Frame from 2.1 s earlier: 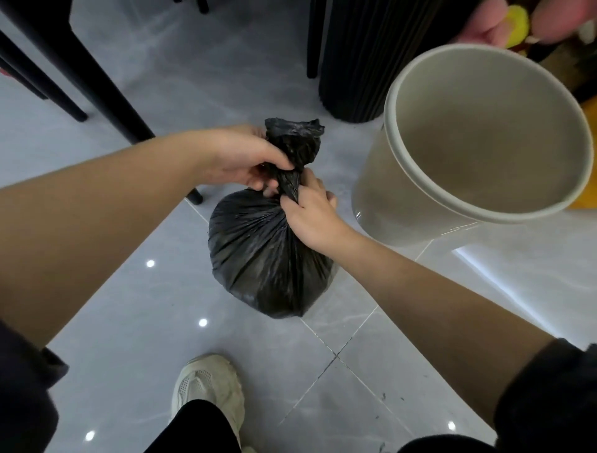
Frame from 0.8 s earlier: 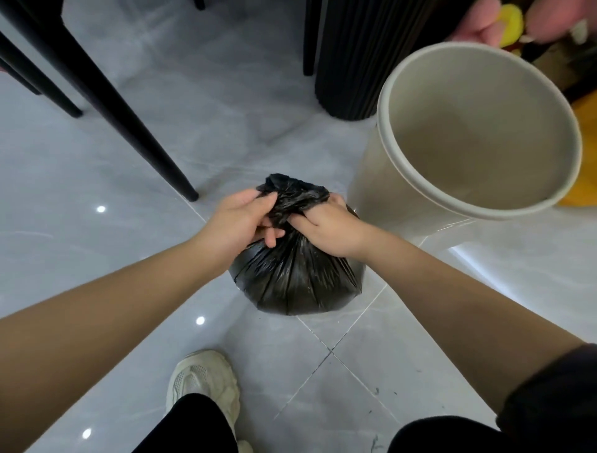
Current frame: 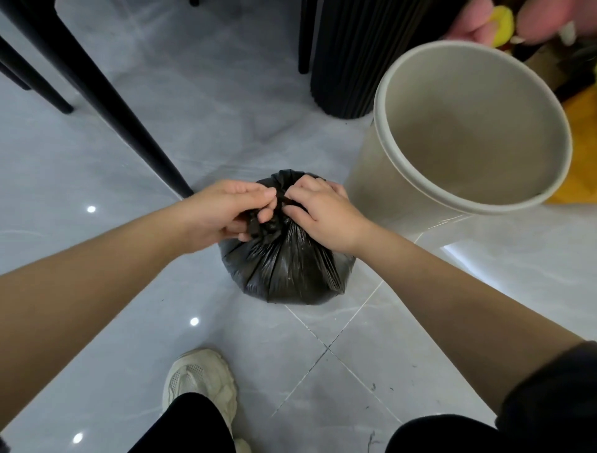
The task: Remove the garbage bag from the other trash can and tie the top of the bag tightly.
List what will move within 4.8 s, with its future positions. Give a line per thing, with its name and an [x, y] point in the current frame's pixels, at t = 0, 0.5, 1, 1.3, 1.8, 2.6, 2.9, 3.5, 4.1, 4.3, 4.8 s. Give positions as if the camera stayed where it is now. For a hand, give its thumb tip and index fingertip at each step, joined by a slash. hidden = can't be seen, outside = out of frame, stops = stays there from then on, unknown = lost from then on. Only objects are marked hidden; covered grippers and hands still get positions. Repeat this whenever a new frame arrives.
full black garbage bag: [285, 245] [288, 244] [286, 243] [287, 245] [286, 243] [286, 244] [288, 239] [282, 227] [286, 250] [289, 266] [301, 269]
left hand: [280, 195]/[278, 212] [276, 218]/[259, 217] [274, 185]/[281, 192] [260, 214]/[247, 216] [274, 188]/[274, 197] [277, 210]/[272, 180] [272, 212]/[264, 222] [293, 259]/[278, 267] [313, 181]/[326, 143] [324, 202]/[344, 195] [310, 221]/[310, 226]
right hand: [284, 203]/[281, 202] [289, 209]/[287, 216] [290, 210]/[287, 210] [289, 209]/[285, 214] [292, 203]/[290, 205] [286, 209]/[284, 215] [296, 208]/[302, 208] [295, 209]/[287, 209] [338, 229]/[331, 238] [330, 234]/[325, 244] [315, 244]/[305, 248]

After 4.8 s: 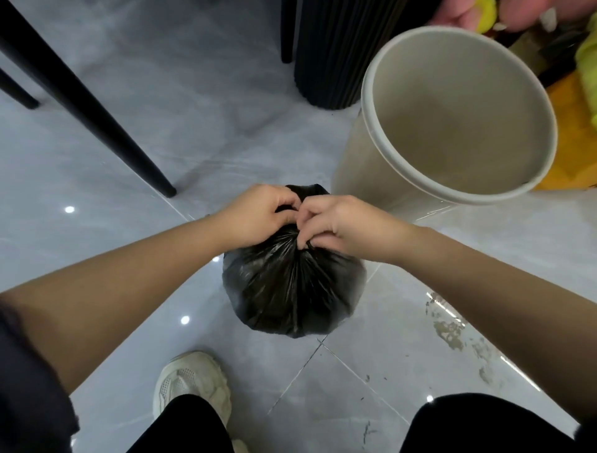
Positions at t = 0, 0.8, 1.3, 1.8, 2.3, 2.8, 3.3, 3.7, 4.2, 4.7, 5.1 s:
full black garbage bag: [293, 266] [279, 246] [276, 238] [274, 230] [262, 220] [265, 212] [266, 213] [265, 218] stops
left hand: [301, 217]/[301, 222] [282, 186]/[287, 189] [273, 178]/[266, 184] [270, 171]/[269, 183] [259, 162]/[262, 176] [268, 180]/[269, 179] [272, 174]/[272, 179] [274, 181]/[283, 168] [281, 179]/[282, 176] [280, 180]/[277, 174] [275, 174]/[273, 181]
right hand: [306, 241]/[297, 245] [303, 208]/[294, 201] [289, 198]/[282, 192] [284, 185]/[279, 176] [268, 178]/[261, 171] [276, 172]/[270, 165] [281, 173]/[279, 168] [281, 183]/[279, 188] [290, 181]/[287, 181] [293, 183]/[288, 186] [286, 178]/[282, 182]

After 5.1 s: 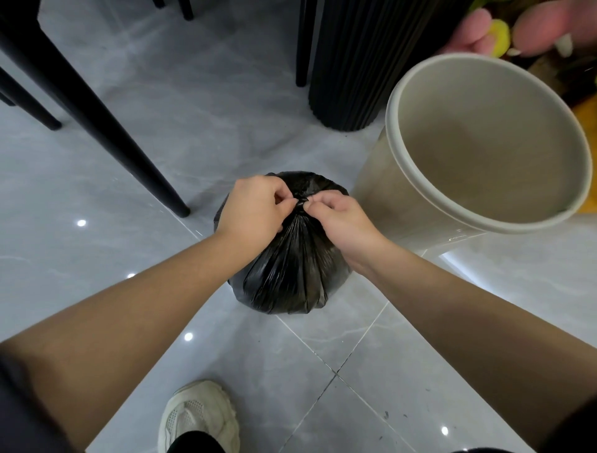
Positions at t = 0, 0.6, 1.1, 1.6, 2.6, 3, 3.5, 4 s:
left hand: [293, 197]/[290, 204] [296, 193]/[298, 191] [292, 192]/[293, 197] [288, 200]/[286, 200] [290, 205]/[288, 208] [281, 204]/[281, 207] [291, 225]/[278, 197] [278, 287]/[270, 214]
right hand: [303, 201]/[300, 206] [306, 199]/[298, 197] [296, 210]/[298, 211] [303, 215]/[307, 216] [304, 212]/[303, 208] [307, 228]/[309, 230] [297, 224]/[293, 211] [295, 241]/[289, 226]

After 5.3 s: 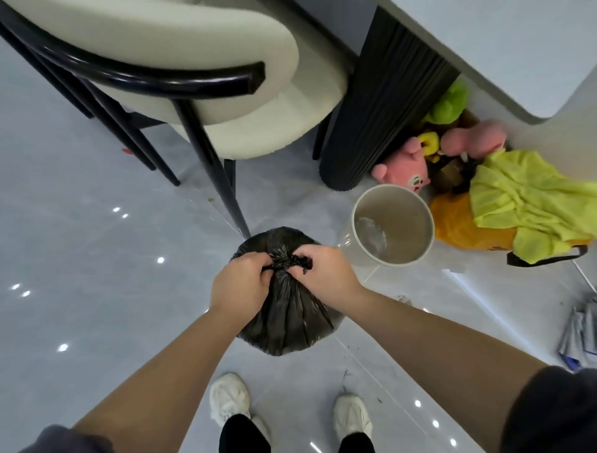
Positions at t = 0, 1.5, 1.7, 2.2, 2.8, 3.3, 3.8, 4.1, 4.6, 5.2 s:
full black garbage bag: [285, 291] outside outside outside outside outside outside outside outside outside
left hand: [267, 265]/[273, 262] outside/[4, 102] outside outside outside outside outside outside outside outside
right hand: [291, 267]/[290, 265] outside outside outside outside outside outside outside outside outside

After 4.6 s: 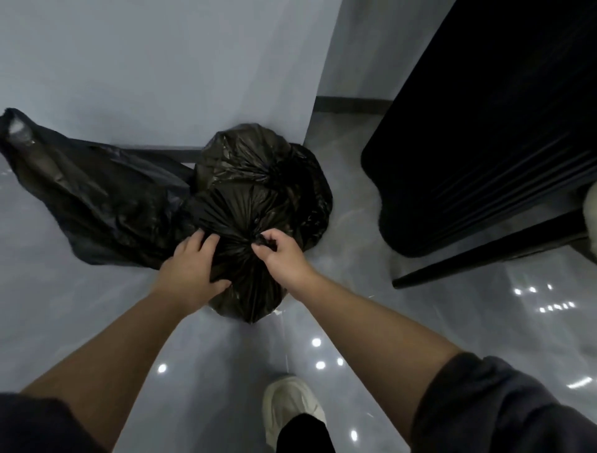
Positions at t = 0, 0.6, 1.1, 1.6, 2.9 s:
full black garbage bag: [238, 250] [223, 276] [229, 261] [242, 256] [216, 195]
full black garbage bag: [248, 161] [248, 161] [249, 160] [252, 159] [310, 186]
left hand: [228, 280]/[215, 234] [227, 306]/[208, 247] [216, 278]/[201, 231] [225, 238]/[224, 237] [236, 193]/[234, 161]
right hand: [249, 243]/[250, 241] [240, 245]/[241, 250] [269, 195]/[273, 198] [279, 149]/[279, 146] [293, 180]/[303, 156]

